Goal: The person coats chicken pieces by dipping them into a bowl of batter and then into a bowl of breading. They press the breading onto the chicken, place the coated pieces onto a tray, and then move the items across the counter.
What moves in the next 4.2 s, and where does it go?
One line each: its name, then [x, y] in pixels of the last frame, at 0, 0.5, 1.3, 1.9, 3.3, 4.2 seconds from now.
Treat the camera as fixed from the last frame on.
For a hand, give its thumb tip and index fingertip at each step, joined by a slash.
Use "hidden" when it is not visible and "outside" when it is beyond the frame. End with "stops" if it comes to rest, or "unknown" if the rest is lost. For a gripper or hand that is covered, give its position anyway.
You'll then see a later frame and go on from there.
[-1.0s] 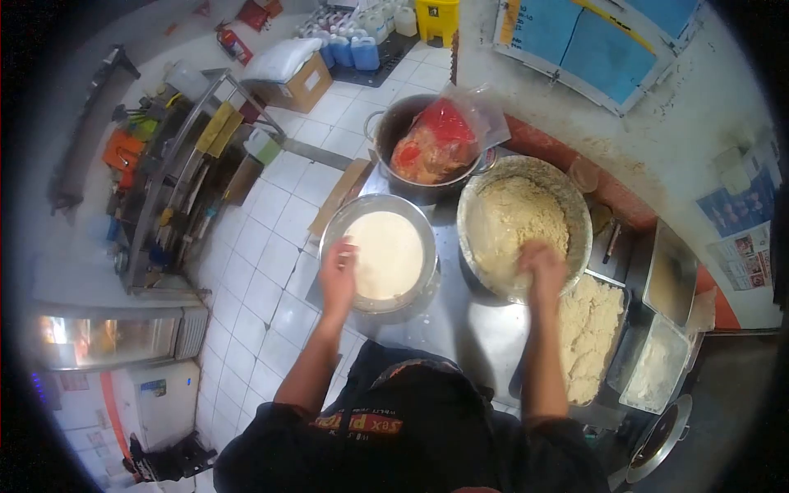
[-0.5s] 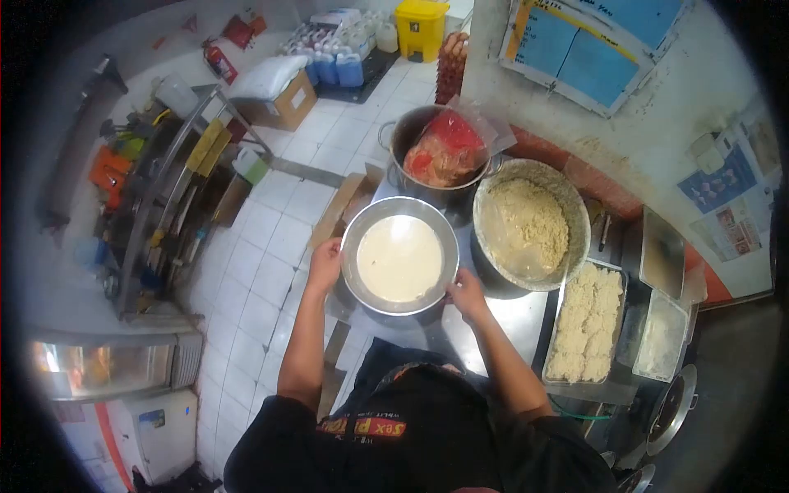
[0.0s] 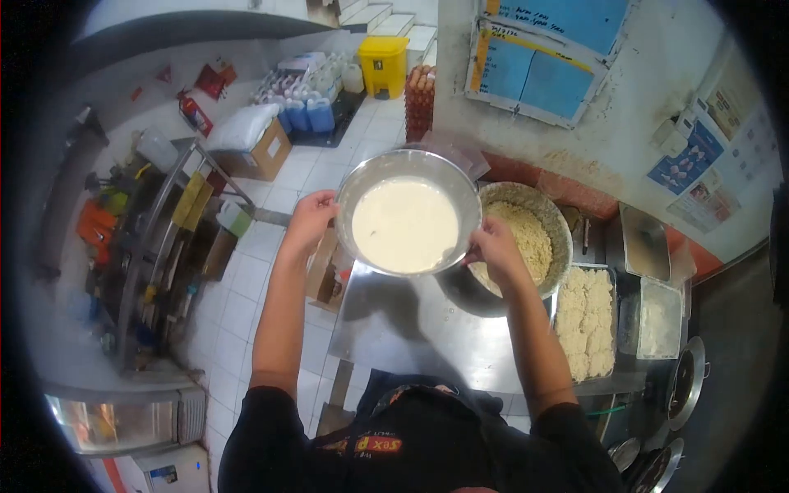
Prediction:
steel bowl of white batter: [408, 214] [419, 177] stops
metal tray of breaded chicken pieces: [583, 323] [583, 323] [583, 323] [578, 330] [421, 324] [398, 309]
left hand: [342, 207]/[344, 197] [368, 174]/[371, 168] [370, 227]/[372, 229] [521, 325]/[520, 326] [343, 342]/[345, 331] [335, 373]/[338, 377]
right hand: [469, 235]/[472, 233] [466, 189]/[466, 186] [569, 387]/[570, 391] [566, 385]/[570, 379] [481, 368]/[482, 356] [509, 451]/[509, 448]

